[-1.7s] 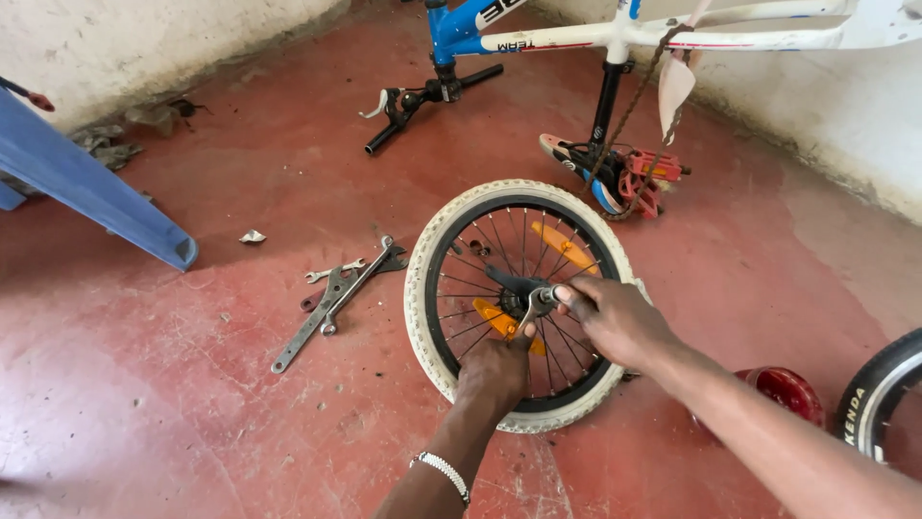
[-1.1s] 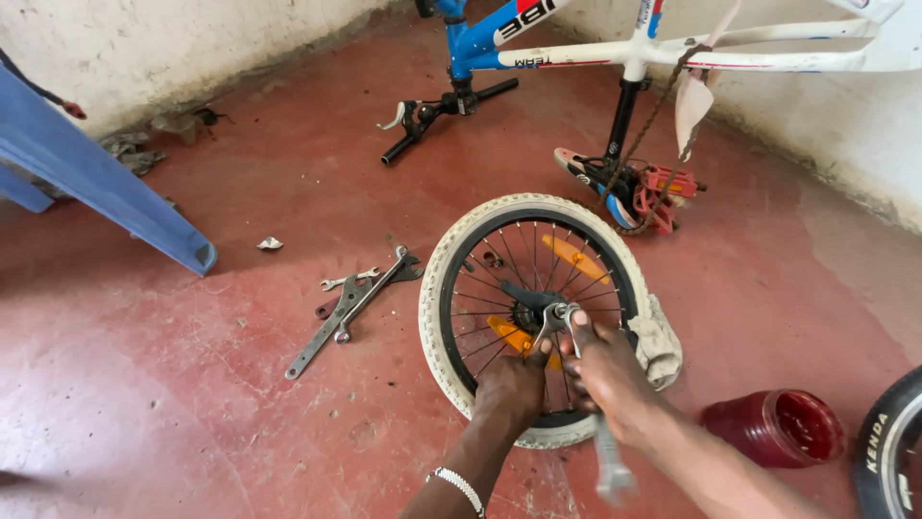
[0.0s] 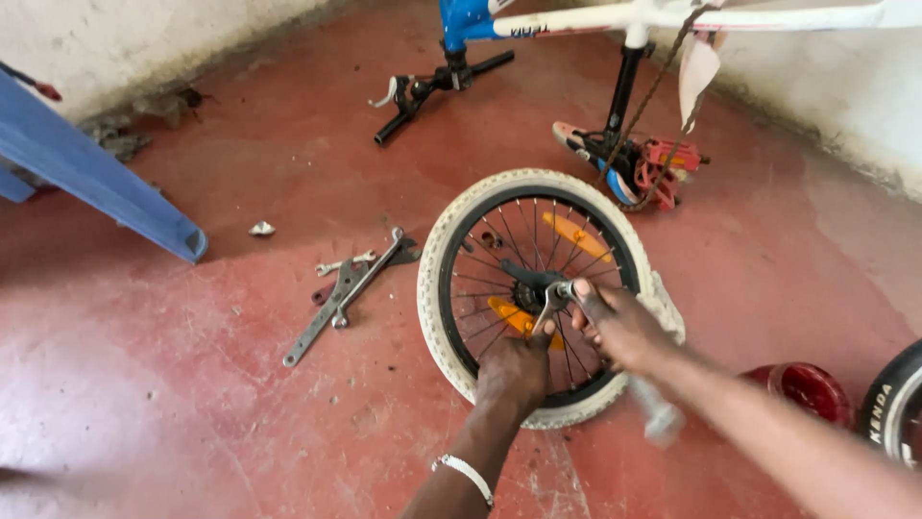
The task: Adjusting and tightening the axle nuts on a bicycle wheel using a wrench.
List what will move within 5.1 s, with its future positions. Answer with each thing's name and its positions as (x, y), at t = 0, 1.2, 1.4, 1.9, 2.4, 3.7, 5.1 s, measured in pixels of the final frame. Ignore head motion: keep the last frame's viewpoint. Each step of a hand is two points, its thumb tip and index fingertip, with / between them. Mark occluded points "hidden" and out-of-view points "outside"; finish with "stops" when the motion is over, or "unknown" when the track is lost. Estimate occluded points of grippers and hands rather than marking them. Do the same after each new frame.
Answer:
long silver combination wrench: (612, 353) (648, 324) (647, 298) (642, 322) (663, 247) (656, 267) (637, 362)
left hand: (555, 325)/(533, 361) (554, 316)/(555, 374) (553, 314)/(541, 353) (557, 321)/(544, 360) (558, 328)/(552, 378) (556, 324)/(556, 380) (571, 335)/(537, 343)
right hand: (583, 280)/(577, 326) (602, 286)/(599, 314) (580, 267)/(574, 286) (593, 273)/(578, 284) (591, 277)/(580, 283) (613, 292)/(583, 280) (596, 304)/(592, 321)

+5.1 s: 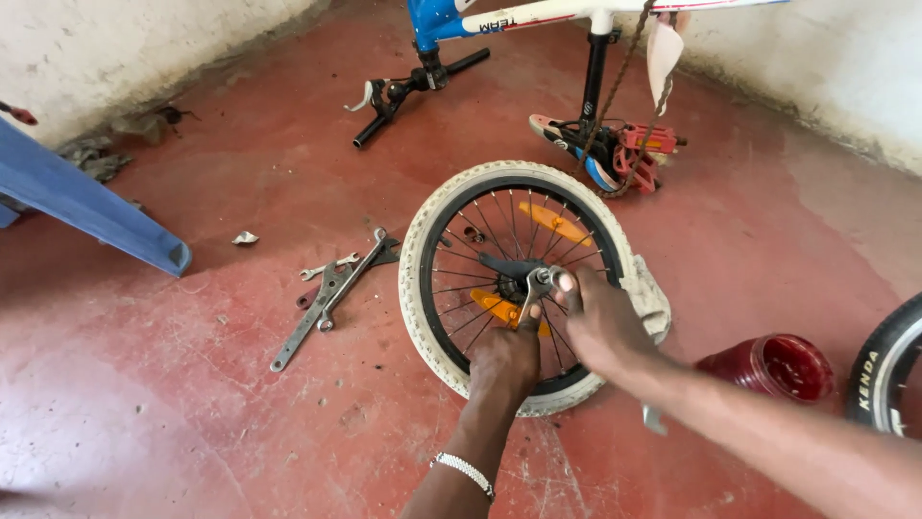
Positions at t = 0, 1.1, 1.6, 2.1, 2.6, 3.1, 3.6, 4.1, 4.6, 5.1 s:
long silver combination wrench: (605, 346) (603, 383) (628, 268) (587, 344) (578, 401) (606, 441) stops
left hand: (544, 325)/(513, 336) (535, 328)/(527, 346) (542, 309)/(532, 365) (538, 333)/(519, 350) (550, 321)/(530, 357) (538, 329)/(548, 371) (535, 328)/(546, 369) (536, 310)/(536, 367) stops
right hand: (564, 291)/(563, 309) (551, 322)/(555, 349) (563, 269)/(561, 287) (574, 273)/(559, 298) (558, 344)/(554, 349) (754, 350)/(745, 349) (751, 362)/(769, 356) (637, 328)/(620, 302) (572, 304)/(553, 282) (567, 304)/(553, 275)

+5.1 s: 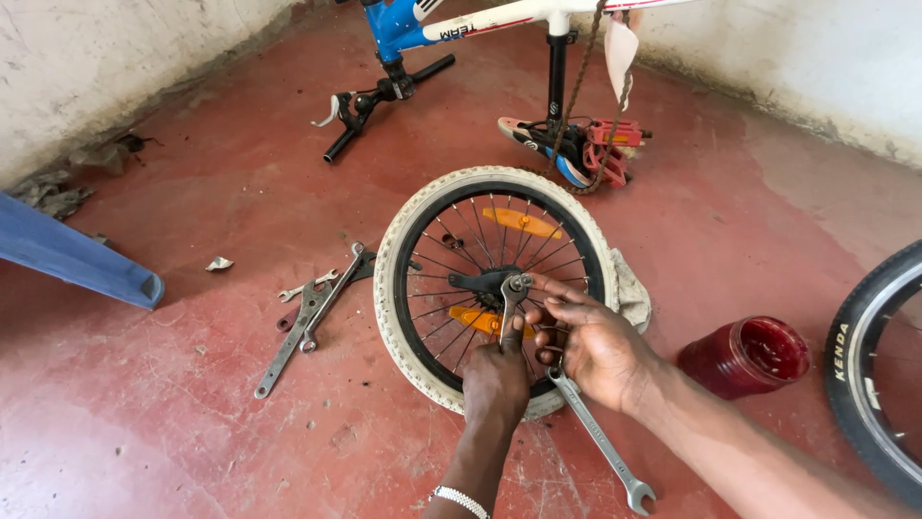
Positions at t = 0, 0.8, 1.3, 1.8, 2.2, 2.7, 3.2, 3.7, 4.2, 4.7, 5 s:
long silver combination wrench: (598, 438) (598, 438) (598, 438) (598, 438) (598, 438) (598, 438) (598, 438) (602, 378) (608, 288) (607, 290) (549, 370)
off-white rag: (630, 296) (630, 296) (630, 296) (625, 303) (599, 292) (567, 284) (564, 304) stops
left hand: (516, 315)/(522, 374) (517, 313)/(526, 369) (521, 314)/(530, 375) (520, 327)/(528, 372) (519, 322)/(532, 379) (522, 320)/(535, 382) (524, 328)/(532, 375) (523, 321)/(531, 374) (520, 317)/(532, 377) (519, 321)/(531, 374) (527, 344)/(522, 377)
right hand: (548, 308)/(532, 279) (563, 313)/(542, 283) (560, 318)/(543, 303) (634, 342)/(626, 323) (610, 287)/(611, 274) (569, 276)/(580, 286) (562, 343)/(571, 325) (576, 347)/(571, 349) (543, 279)/(542, 286) (544, 277)/(546, 295) (537, 305)/(516, 335)

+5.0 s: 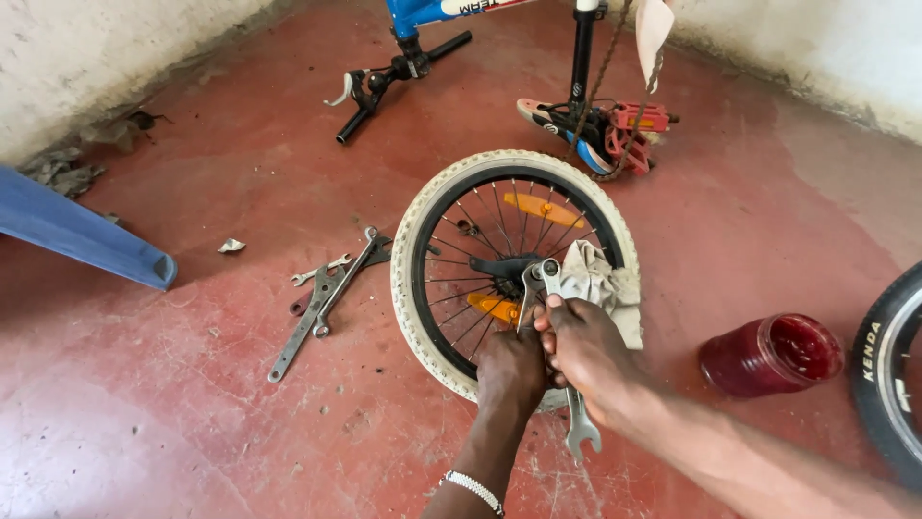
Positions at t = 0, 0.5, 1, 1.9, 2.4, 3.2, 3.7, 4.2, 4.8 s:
long silver combination wrench: (568, 360) (630, 279) (576, 358) (633, 278) (620, 212) (634, 268) (616, 218) (597, 341) (583, 337)
left hand: (546, 334)/(539, 367) (542, 308)/(546, 367) (540, 316)/(544, 363) (538, 306)/(551, 369) (539, 319)/(547, 364) (549, 308)/(553, 369) (543, 320)/(550, 366) (550, 312)/(555, 372) (540, 321)/(550, 358)
right hand: (560, 294)/(536, 325) (578, 266)/(589, 293) (553, 307)/(542, 320) (580, 271)/(595, 292) (577, 241)/(587, 246) (591, 271)/(598, 286) (560, 255)/(585, 246) (572, 319)/(578, 347) (580, 310)/(558, 335)

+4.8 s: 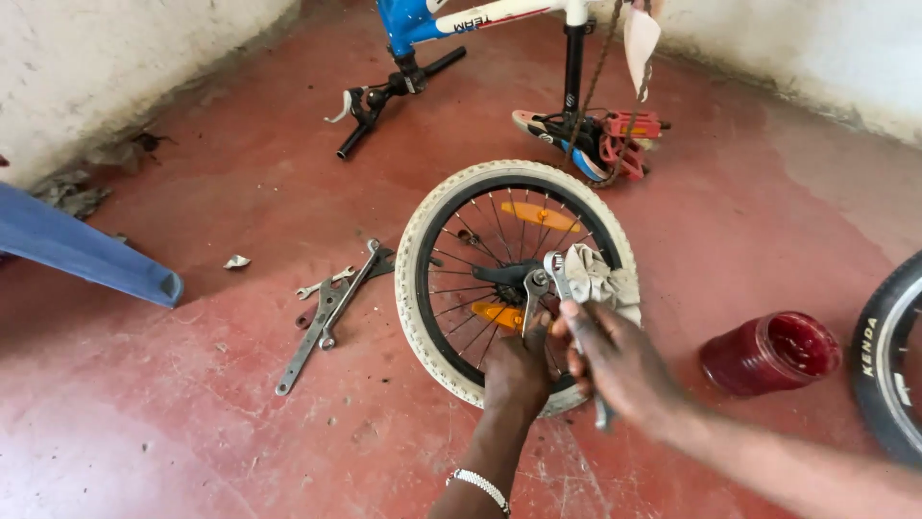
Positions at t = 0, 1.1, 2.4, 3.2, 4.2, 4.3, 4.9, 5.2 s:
long silver combination wrench: (579, 339) (629, 298) (612, 261) (615, 279) (564, 357) (555, 360) (611, 301) (617, 266)
left hand: (538, 326)/(549, 362) (530, 304)/(554, 370) (538, 304)/(557, 377) (540, 312)/(547, 372) (548, 308)/(545, 366) (549, 311)/(547, 364) (539, 305)/(554, 372) (539, 307)/(558, 377)
right hand: (575, 313)/(555, 338) (627, 319)/(609, 297) (564, 272)/(546, 273) (555, 270)/(543, 274) (561, 274)/(536, 298) (557, 278)/(535, 303) (569, 274)/(553, 269) (557, 270)/(547, 276)

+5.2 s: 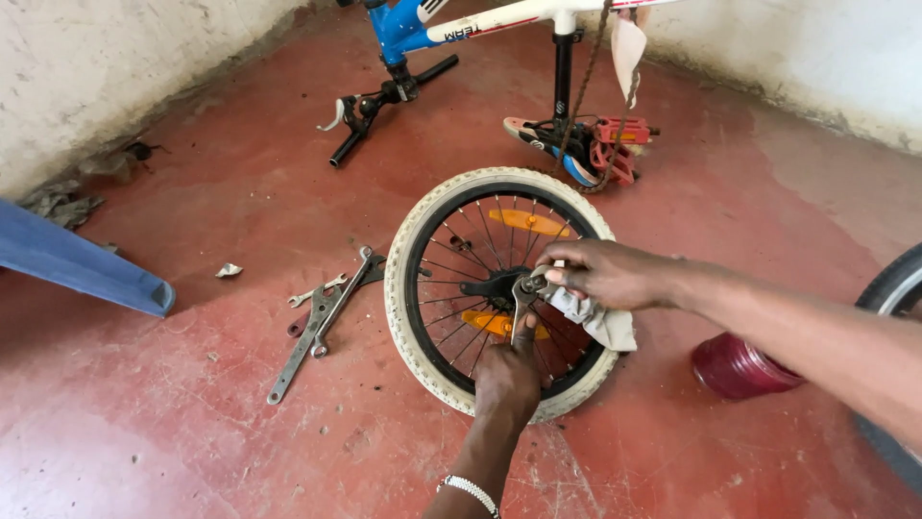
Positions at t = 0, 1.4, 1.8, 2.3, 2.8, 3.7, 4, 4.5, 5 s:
long silver combination wrench: (611, 271) (583, 385) (622, 259) (581, 224) (535, 201) (585, 328) (577, 373) (630, 264) (599, 246)
left hand: (534, 313)/(554, 382) (535, 317)/(540, 364) (538, 312)/(558, 384) (541, 324)/(546, 372) (534, 322)/(543, 377) (530, 308)/(533, 381) (534, 313)/(534, 369) (546, 315)/(561, 382) (531, 311)/(539, 372)
right hand: (551, 276)/(542, 282) (556, 313)/(545, 337) (556, 269)/(555, 277) (547, 274)/(539, 280) (533, 279)/(547, 262) (552, 277)/(555, 303) (560, 300)/(545, 332) (572, 272)/(558, 273) (540, 277)/(531, 280)

